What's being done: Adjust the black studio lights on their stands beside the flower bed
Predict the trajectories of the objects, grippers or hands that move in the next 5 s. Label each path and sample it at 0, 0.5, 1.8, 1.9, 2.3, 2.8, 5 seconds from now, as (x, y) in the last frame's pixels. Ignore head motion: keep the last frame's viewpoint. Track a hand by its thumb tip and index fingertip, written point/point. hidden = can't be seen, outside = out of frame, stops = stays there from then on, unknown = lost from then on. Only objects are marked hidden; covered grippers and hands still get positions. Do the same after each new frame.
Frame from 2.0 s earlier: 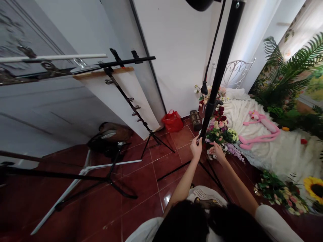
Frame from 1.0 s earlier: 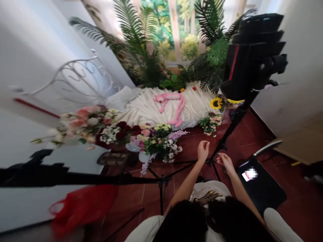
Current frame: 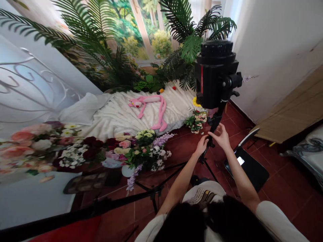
black LED studio light with red stripe: (216, 74) (213, 104) (210, 105) stops
left hand: (208, 139)/(209, 136) (207, 139)/(209, 138) (210, 142)/(210, 139) (210, 141)/(210, 140) (211, 141)/(210, 140) (179, 146)/(180, 144) (91, 210)/(82, 211)
right hand: (211, 135)/(216, 126) (209, 138)/(210, 134) (211, 140)/(213, 135) (213, 143)/(216, 138) (214, 147)/(213, 144) (192, 146)/(192, 145) outside

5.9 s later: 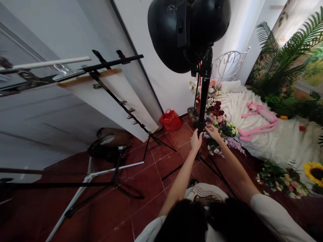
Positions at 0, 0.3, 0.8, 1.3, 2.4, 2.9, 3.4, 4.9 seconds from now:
black dome-shaded studio lamp: (188, 32) (188, 33) (178, 37) stops
left hand: (202, 133)/(199, 129) (202, 134)/(199, 129) (234, 160)/(232, 157) (287, 221)/(287, 217) (291, 231)/(292, 229) (302, 235)/(302, 229) (302, 236)/(301, 230) (212, 143)/(213, 142)
right hand: (205, 129)/(206, 128) (205, 128)/(207, 127) (239, 170)/(237, 169) outside/(281, 238) (302, 234)/(308, 235) outside outside (224, 151)/(224, 149)

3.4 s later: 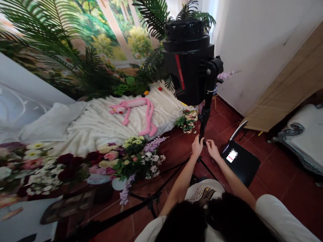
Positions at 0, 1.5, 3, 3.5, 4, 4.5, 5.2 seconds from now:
black LED studio light with red stripe: (189, 62) hidden hidden hidden hidden hidden (194, 86)
left hand: (203, 138)/(202, 135) (116, 202)/(117, 197) (72, 240)/outside outside/(63, 241) outside/(64, 240) outside (144, 166)/(145, 166)
right hand: (208, 142)/(208, 140) (136, 181)/(133, 181) outside outside (69, 223)/(63, 224) (72, 214)/(76, 213) (168, 158)/(166, 160)

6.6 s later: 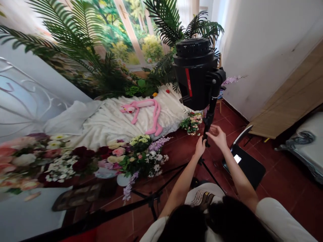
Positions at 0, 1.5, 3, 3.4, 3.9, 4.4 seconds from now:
black LED studio light with red stripe: (196, 73) (196, 107) hidden hidden hidden hidden
left hand: (205, 139)/(205, 136) (206, 140)/(206, 138) (78, 228)/(67, 231) (78, 222)/(72, 226) (79, 222)/(73, 225) (82, 221)/(73, 225)
right hand: (207, 134)/(211, 127) (208, 145)/(208, 144) (82, 212)/(89, 207) (86, 211)/(87, 208) (65, 222)/(49, 230) outside

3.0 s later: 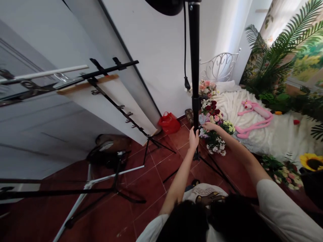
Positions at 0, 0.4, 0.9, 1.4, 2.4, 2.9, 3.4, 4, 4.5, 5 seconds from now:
black dome-shaded studio lamp: (168, 6) (166, 4) (167, 7) (168, 16) (179, 37) (174, 40) stops
left hand: (197, 130)/(195, 127) (199, 129)/(196, 127) (199, 129)/(196, 127) (199, 130)/(196, 127) (199, 129)/(196, 127) (206, 144)/(204, 146) (257, 172)/(256, 170) (297, 220)/(296, 216) (291, 216)/(296, 215) (298, 218)/(299, 214)
right hand: (200, 127)/(202, 128) (201, 128)/(202, 128) (200, 124)/(198, 121) (191, 114)/(195, 110) (199, 124)/(201, 123) (225, 150)/(222, 148) (263, 190)/(262, 185) (287, 224)/(286, 224) (297, 215)/(303, 216) outside

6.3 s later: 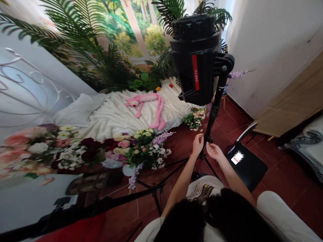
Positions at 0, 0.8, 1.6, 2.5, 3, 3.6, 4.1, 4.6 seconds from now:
black LED studio light with red stripe: (197, 59) hidden hidden hidden hidden hidden hidden (204, 65)
left hand: (203, 137)/(203, 135) (129, 183)/(129, 178) (88, 209)/(79, 211) (94, 204)/(79, 212) (84, 206)/(83, 209) (84, 206)/(83, 209) (116, 203)/(112, 204) (165, 148)/(165, 146)
right hand: (209, 145)/(208, 142) (144, 170)/(141, 170) (93, 202)/(96, 196) (47, 237)/(53, 223) (26, 220)/(25, 221) (84, 197)/(87, 192) (129, 167)/(129, 169) (184, 142)/(180, 144)

